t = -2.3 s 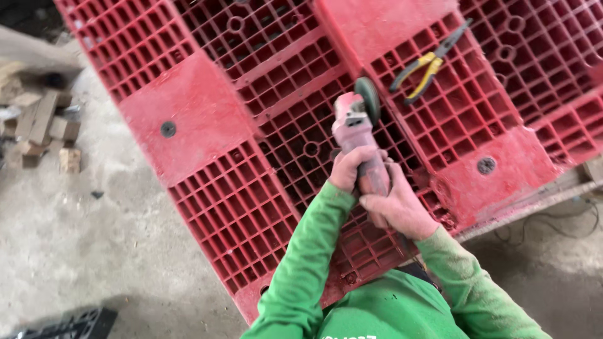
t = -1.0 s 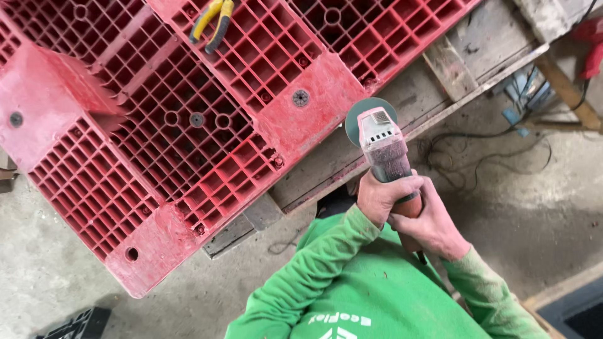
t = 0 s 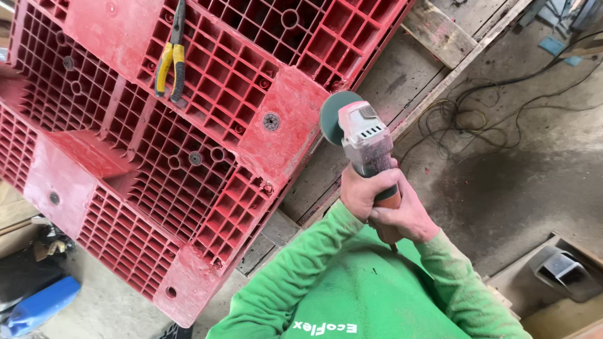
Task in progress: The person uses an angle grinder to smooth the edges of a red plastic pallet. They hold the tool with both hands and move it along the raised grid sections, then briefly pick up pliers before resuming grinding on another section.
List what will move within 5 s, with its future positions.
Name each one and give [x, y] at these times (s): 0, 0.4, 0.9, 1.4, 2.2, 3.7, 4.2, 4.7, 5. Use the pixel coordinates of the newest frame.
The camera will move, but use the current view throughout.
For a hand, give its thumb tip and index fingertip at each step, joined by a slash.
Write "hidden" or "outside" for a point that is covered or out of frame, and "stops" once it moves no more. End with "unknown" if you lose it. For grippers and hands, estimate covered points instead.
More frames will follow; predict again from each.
angle grinder: [373, 165] [397, 154] [362, 176] [420, 137] [482, 25] hidden hidden [481, 136] [548, 64]
yellow-handled pliers: [174, 49] [174, 49] [174, 49] [174, 49] [174, 49] hidden hidden [318, 229] [397, 113]
left hand: [394, 176]/[390, 160] [416, 172]/[392, 150] [382, 189]/[361, 167] [439, 173]/[440, 141] [355, 56]/[342, 80] [286, 153]/[271, 146] [304, 145]/[289, 144] [322, 231]/[315, 196] [427, 128]/[412, 102]
right hand: [373, 212]/[377, 173] [390, 199]/[375, 169] [361, 218]/[345, 196] [410, 197]/[417, 154] [492, 54]/[466, 42] unknown

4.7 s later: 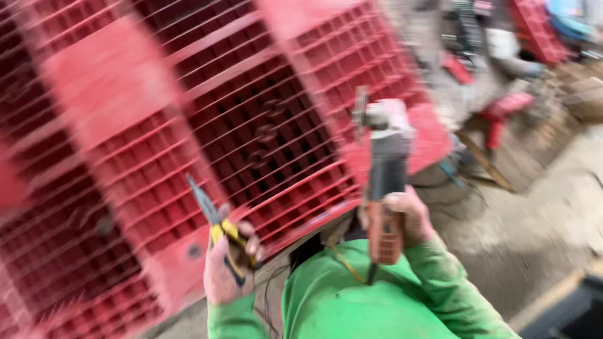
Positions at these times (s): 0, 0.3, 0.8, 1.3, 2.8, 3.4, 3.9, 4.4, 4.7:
angle grinder: [388, 177] [448, 134] [491, 132] [485, 123] [533, 150] [433, 106] [280, 109] [256, 100] [227, 127]
yellow-handled pliers: [222, 231] [330, 141] [382, 69] [433, 49] stops
green and black hot air welding gun: [466, 28] [466, 28] [466, 28] outside outside stops
left hand: [222, 231]/[229, 196] [348, 159]/[342, 134] [406, 73]/[390, 49] [409, 20]/[380, 27] [477, 61]/[474, 68] [425, 252]/[410, 249] [279, 134]/[281, 134] [263, 95]/[270, 99] [248, 129]/[253, 127]
right hand: [389, 204]/[367, 193] [449, 154]/[426, 139] [494, 144]/[470, 140] [486, 131]/[467, 126] [519, 138]/[492, 132] [456, 117]/[420, 121] [288, 116]/[281, 118] [259, 111]/[255, 105] [242, 148]/[233, 125]

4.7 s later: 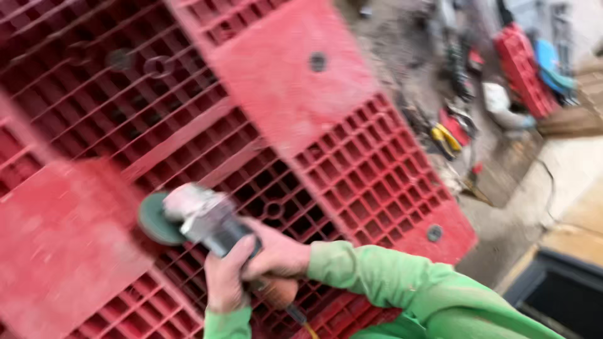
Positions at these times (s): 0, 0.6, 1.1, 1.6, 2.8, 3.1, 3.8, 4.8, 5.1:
angle grinder: [224, 235] [208, 150] [196, 175] [196, 179] [204, 184] [205, 182] [206, 187] stops
left hand: [253, 237]/[254, 221] [218, 149]/[227, 151] [205, 167]/[216, 171] [205, 175]/[212, 177] [213, 177]/[222, 182] [214, 175]/[222, 181] [215, 179]/[225, 184] stops
right hand: [252, 273]/[229, 225] [222, 171]/[208, 159] [211, 189]/[200, 182] [210, 198]/[203, 187] [219, 199]/[210, 192] [223, 198]/[213, 194] [223, 200]/[213, 199] stops

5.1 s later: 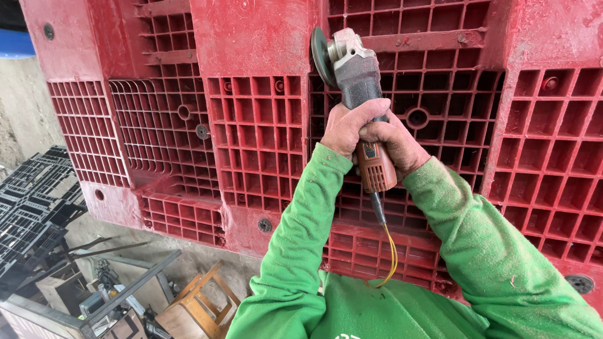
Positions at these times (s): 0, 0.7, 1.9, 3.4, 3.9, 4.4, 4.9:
angle grinder: [363, 101] [364, 102] [363, 107] [360, 120] [358, 115] [356, 127] [352, 123]
left hand: [379, 103]/[383, 113] [381, 105]/[383, 115] [378, 112]/[381, 117] [373, 127]/[378, 128] [373, 129]/[376, 132] [370, 134]/[372, 136] [365, 134]/[369, 132]
right hand: [365, 131]/[355, 116] [366, 133]/[357, 116] [364, 137]/[359, 117] [359, 153]/[351, 136] [359, 154]/[352, 136] [357, 160]/[347, 143] [353, 161]/[346, 137]

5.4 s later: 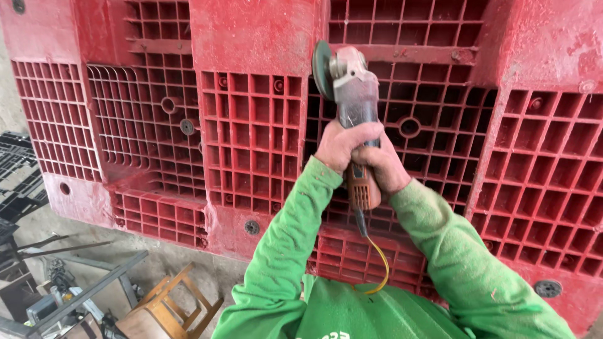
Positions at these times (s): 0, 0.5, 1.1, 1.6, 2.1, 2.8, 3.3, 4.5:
angle grinder: [358, 120] [360, 119] [363, 101] [362, 105] [371, 98] [371, 95] [377, 74] [378, 35]
left hand: [373, 131]/[375, 131] [372, 128]/[378, 126] [378, 105]/[380, 112] [380, 100]/[384, 100] [385, 101]/[388, 106] [389, 93]/[389, 104] [395, 75]/[395, 89] [397, 24]/[396, 39]
right hand: [359, 156]/[352, 133] [357, 155]/[359, 126] [362, 133]/[361, 109] [366, 131]/[361, 105] [370, 128]/[362, 109] [371, 123]/[358, 106] [380, 104]/[370, 88] [384, 55]/[370, 44]

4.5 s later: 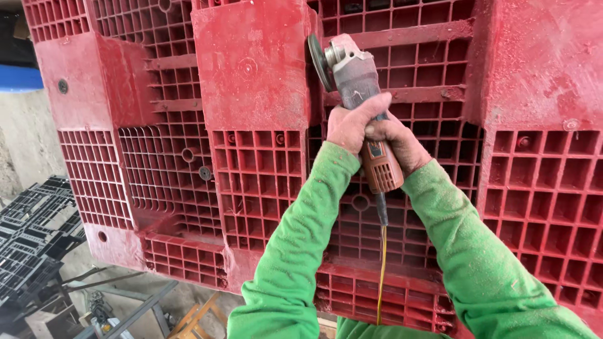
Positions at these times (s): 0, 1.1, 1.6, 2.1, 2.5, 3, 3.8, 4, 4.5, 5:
angle grinder: [364, 105] [347, 76] [350, 76] [350, 79] [351, 82] [350, 81] [352, 88] [352, 89] [352, 90] [352, 101]
left hand: [381, 97]/[382, 108] [363, 66]/[364, 77] [365, 68]/[365, 79] [363, 70]/[364, 82] [364, 73]/[365, 85] [364, 73]/[364, 83] [364, 79]/[366, 87] [364, 80]/[365, 88] [364, 84]/[366, 94] [364, 91]/[366, 98]
right hand: [370, 126]/[357, 111] [353, 93]/[343, 107] [355, 94]/[344, 108] [354, 97]/[343, 110] [354, 100]/[344, 115] [353, 101]/[344, 114] [354, 106]/[345, 115] [354, 106]/[346, 117] [354, 111]/[346, 123] [354, 118]/[345, 129]

